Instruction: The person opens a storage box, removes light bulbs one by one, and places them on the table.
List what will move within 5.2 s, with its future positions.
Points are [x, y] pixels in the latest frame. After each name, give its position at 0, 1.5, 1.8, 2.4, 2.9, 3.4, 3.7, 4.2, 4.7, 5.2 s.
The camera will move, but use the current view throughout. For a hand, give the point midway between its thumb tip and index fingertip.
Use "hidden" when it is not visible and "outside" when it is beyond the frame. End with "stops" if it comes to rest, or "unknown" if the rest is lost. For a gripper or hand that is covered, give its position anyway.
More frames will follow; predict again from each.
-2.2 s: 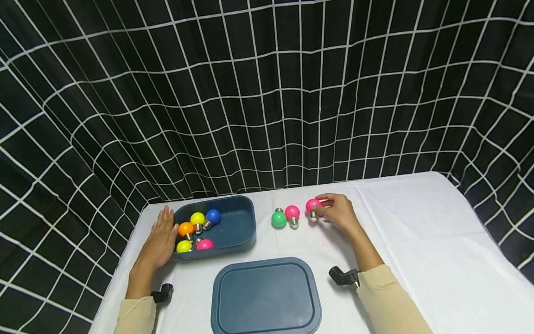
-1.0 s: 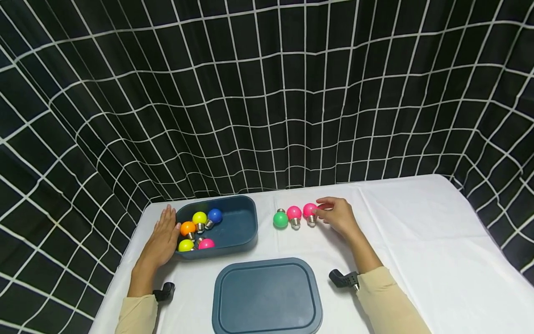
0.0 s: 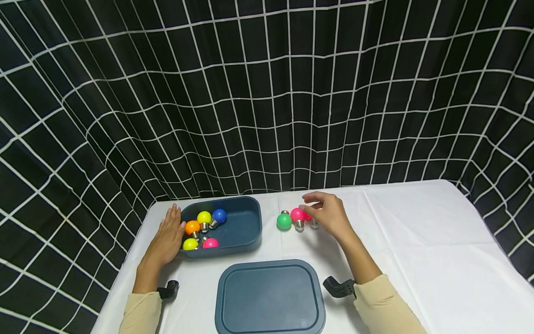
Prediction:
pink light bulb: [210, 243] [210, 243] [210, 243] [208, 242] [211, 240] [215, 236] [218, 234] [226, 228] [239, 225] [260, 224]
right hand: [310, 199] [235, 221] [229, 225] [224, 232] [225, 234] [228, 227] [231, 224] [240, 219] [252, 216] [270, 215]

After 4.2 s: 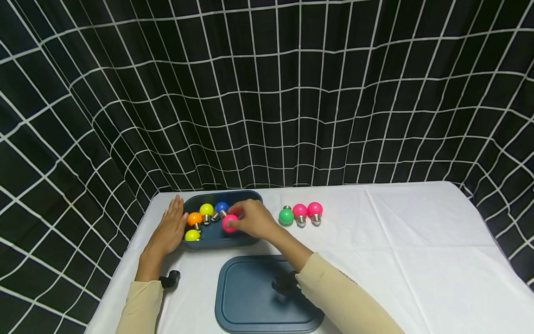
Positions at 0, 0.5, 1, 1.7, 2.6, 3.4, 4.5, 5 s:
pink light bulb: [229, 222] [242, 219] [263, 218] [293, 209] [317, 204] [331, 209] [330, 214] [330, 214]
right hand: [243, 213] [255, 210] [274, 210] [302, 202] [325, 197] [340, 201] [339, 204] [341, 198]

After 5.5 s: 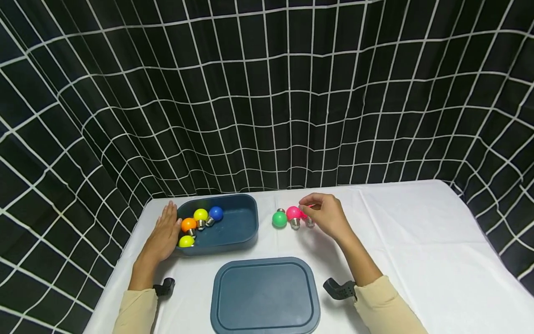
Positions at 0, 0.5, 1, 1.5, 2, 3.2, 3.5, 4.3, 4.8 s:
yellow light bulb: [187, 241] [187, 241] [187, 241] [187, 241] [187, 241] [192, 239] [203, 233] [222, 222] [241, 221]
right hand: [309, 203] [276, 209] [246, 216] [221, 228] [210, 230] [210, 234] [219, 226] [235, 213] [253, 212]

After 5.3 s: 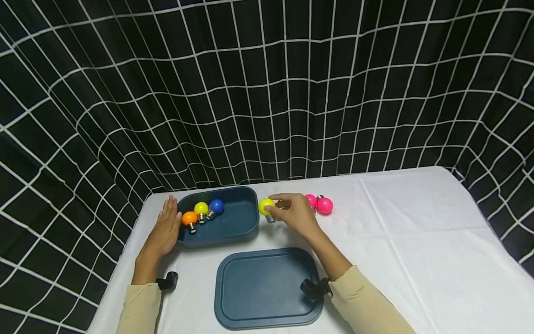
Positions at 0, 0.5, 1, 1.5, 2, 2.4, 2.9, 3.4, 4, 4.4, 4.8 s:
yellow light bulb: [267, 209] [279, 211] [283, 218] [283, 224] stops
right hand: [278, 200] [290, 204] [295, 210] [294, 217] [296, 219] [301, 206] [278, 203] [251, 202] [232, 201] stops

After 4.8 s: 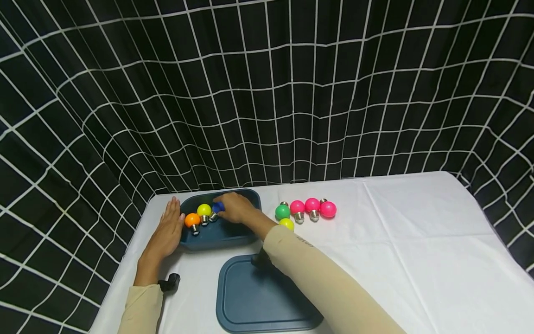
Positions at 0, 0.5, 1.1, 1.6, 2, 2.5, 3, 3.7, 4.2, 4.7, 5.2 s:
blue light bulb: [218, 209] [218, 213] [225, 215] [234, 209] [242, 209] [254, 212] [273, 213] [297, 215] [306, 220] [307, 225] [303, 229]
right hand: [232, 204] [236, 207] [239, 208] [247, 205] [254, 204] [266, 207] [284, 208] [306, 210] [314, 215] [315, 219] [313, 220]

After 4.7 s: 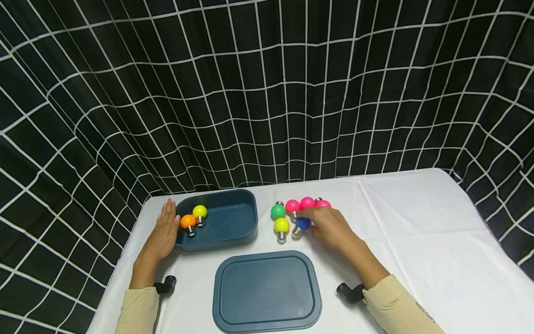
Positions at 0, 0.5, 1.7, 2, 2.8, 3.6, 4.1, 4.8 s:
yellow light bulb: [199, 213] [199, 213] [199, 213] [199, 213] [199, 213] [199, 214] [199, 213] [205, 224]
right hand: [310, 218] [308, 219] [291, 216] [273, 216] [232, 214] [215, 208] [215, 213] [221, 217]

